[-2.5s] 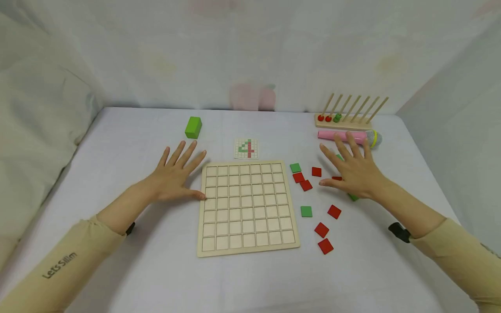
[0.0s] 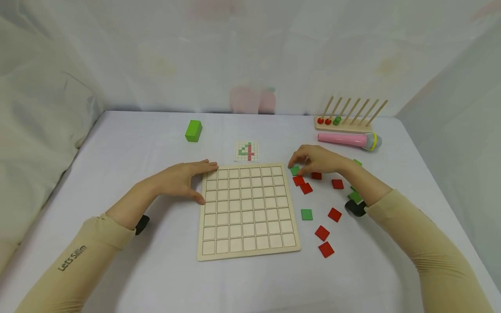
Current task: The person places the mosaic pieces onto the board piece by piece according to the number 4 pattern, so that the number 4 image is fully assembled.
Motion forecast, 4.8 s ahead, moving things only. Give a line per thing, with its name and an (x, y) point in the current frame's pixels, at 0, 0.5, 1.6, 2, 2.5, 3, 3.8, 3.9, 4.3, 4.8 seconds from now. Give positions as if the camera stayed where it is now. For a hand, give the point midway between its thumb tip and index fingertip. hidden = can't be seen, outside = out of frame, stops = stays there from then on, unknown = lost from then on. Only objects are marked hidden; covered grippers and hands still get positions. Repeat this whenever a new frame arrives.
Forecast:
green square mosaic tile: (295, 170) (296, 171) (279, 160) (264, 158) (256, 161) (256, 169) stops
right hand: (289, 172) (290, 171) (274, 160) (259, 157) (250, 159) (248, 165) (249, 169) (249, 169) (248, 169) (254, 161)

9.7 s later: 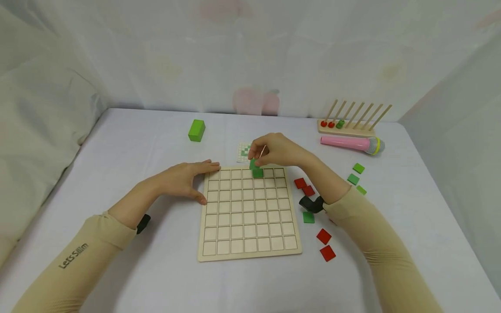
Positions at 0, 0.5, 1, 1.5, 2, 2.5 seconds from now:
green square mosaic tile: (254, 164) (246, 173) (248, 180) stops
right hand: (248, 163) (239, 171) (240, 177) stops

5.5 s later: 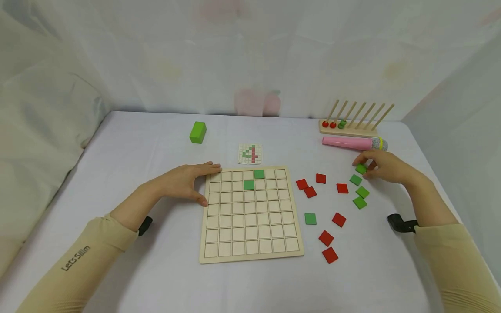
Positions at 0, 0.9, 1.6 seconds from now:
lime green square mosaic tile: (361, 169) (360, 171) (339, 160)
right hand: (354, 171) (355, 172) (338, 159)

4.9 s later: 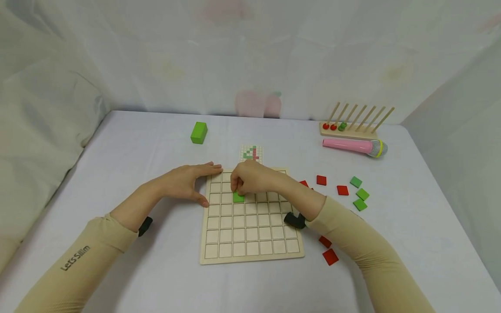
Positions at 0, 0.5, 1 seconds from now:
right hand: (231, 193) (237, 181) (270, 166)

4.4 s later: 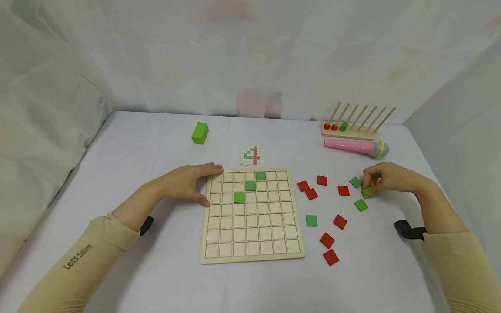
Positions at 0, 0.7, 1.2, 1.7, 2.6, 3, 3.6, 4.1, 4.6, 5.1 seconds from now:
lime green square mosaic tile: (366, 192) (319, 176) (282, 177) (254, 183) (228, 201) (227, 208) stops
right hand: (364, 193) (313, 178) (276, 177) (247, 181) (221, 199) (220, 206) (219, 207) (221, 207) (219, 205) (227, 190)

